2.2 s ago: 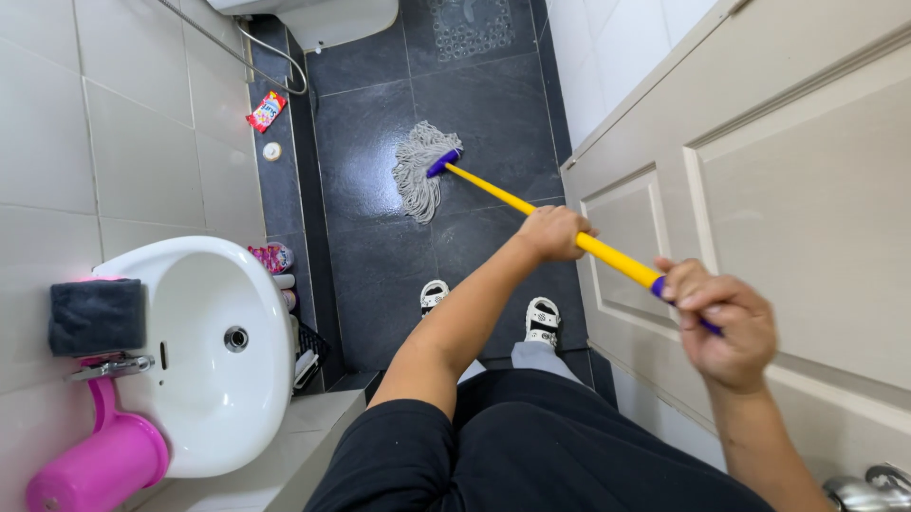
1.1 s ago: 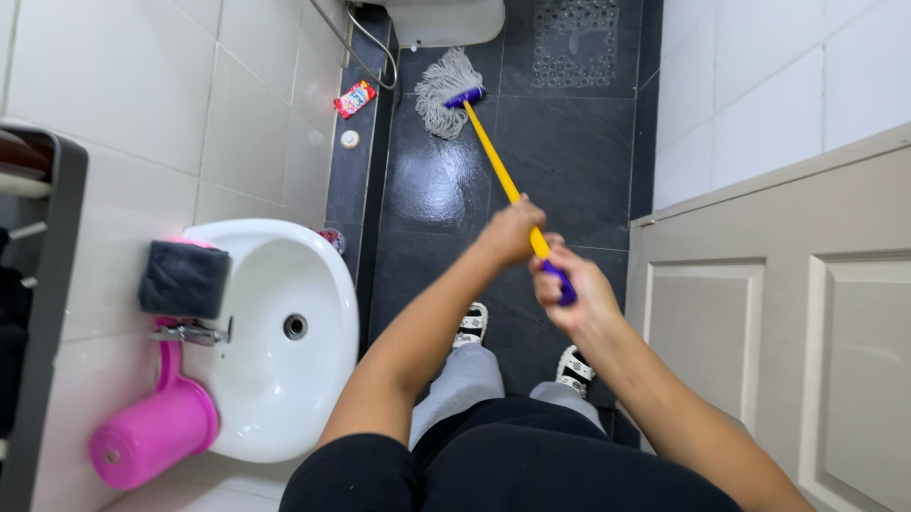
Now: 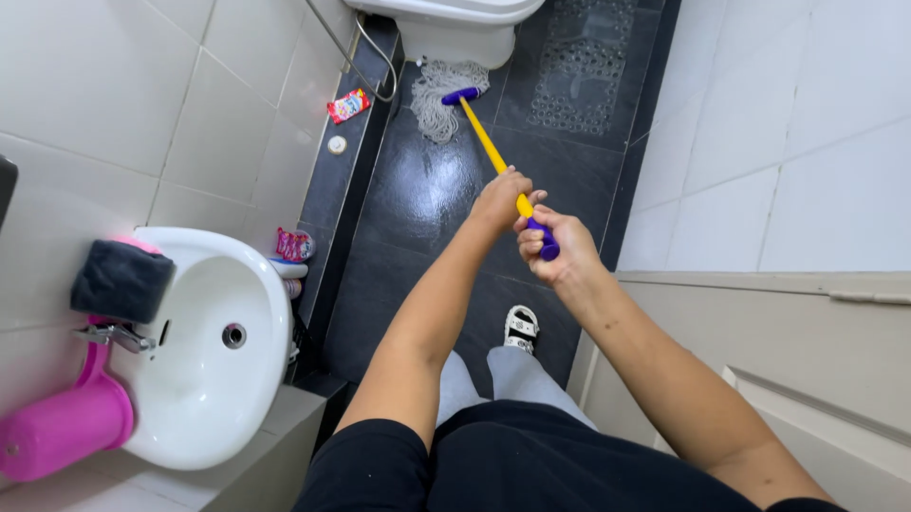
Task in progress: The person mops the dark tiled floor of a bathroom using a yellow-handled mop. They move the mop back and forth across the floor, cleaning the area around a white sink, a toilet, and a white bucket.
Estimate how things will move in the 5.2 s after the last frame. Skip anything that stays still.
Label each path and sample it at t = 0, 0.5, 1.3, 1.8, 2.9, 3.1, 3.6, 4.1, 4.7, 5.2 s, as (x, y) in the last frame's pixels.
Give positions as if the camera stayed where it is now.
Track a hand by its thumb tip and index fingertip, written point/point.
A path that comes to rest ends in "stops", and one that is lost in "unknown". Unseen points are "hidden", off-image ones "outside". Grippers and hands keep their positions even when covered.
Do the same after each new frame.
yellow-handled string mop: (487, 145) (473, 130) (433, 149) (427, 155) (434, 156) (421, 191) (403, 208) (392, 259) (382, 178) (366, 172)
left hand: (542, 193)/(524, 198) (523, 183)/(504, 192) (480, 237)/(479, 233) (482, 237)/(470, 237) (522, 214)/(515, 213) (537, 239)/(527, 235) (476, 195)/(465, 213) (464, 218)/(459, 241) (457, 170)/(449, 188) (441, 250)/(429, 231)
right hand: (536, 212)/(537, 208) (511, 197)/(511, 192) (477, 231)/(477, 230) (470, 234)/(477, 237) (506, 209)/(502, 221) (530, 231)/(523, 231) (511, 221)/(505, 222) (528, 208)/(540, 226) (462, 229)/(481, 259) (398, 303)/(408, 314)

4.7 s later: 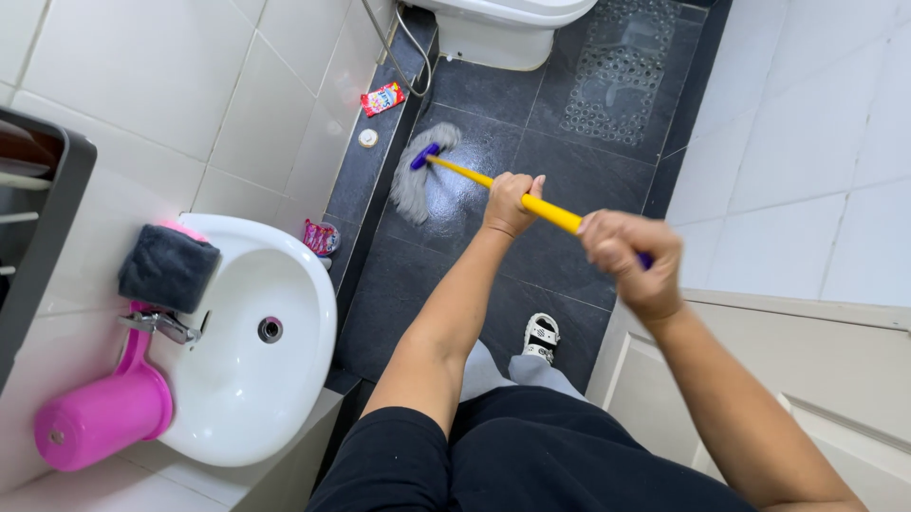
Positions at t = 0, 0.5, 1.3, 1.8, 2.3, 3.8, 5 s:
yellow-handled string mop: (481, 179) (454, 172) (469, 166) (488, 144) (484, 158) (551, 192) (448, 511)
left hand: (541, 177)/(529, 195) (510, 257)/(498, 236) (505, 237)/(498, 218) (530, 204)/(517, 195) (511, 226)/(503, 218) (590, 268)/(563, 254) (538, 443)/(509, 459)
right hand: (605, 241)/(612, 274) (492, 310)/(500, 322) (503, 284)/(500, 297) (517, 231)/(512, 247) (492, 257)/(490, 266) (580, 302)/(569, 326) outside

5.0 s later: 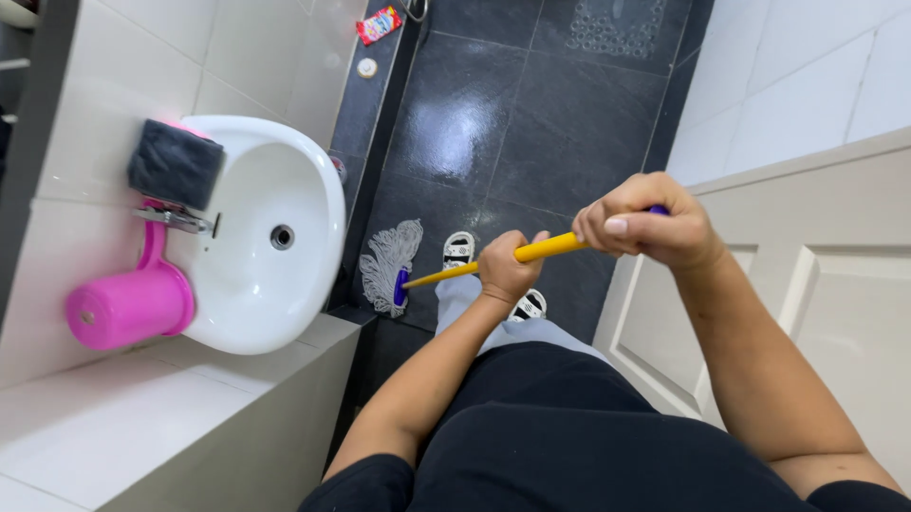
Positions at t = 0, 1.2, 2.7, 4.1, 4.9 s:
yellow-handled string mop: (467, 269) (533, 117) (463, 245) (517, 8) (527, 175)
left hand: (548, 236)/(522, 257) (573, 207)/(557, 199) (546, 262)/(516, 271) (591, 49)/(575, 64) (567, 146)/(563, 167)
right hand: (624, 222)/(658, 240) (589, 250)/(577, 275) (564, 370)/(572, 390) (646, 36)/(655, 72) (716, 47)/(747, 54)

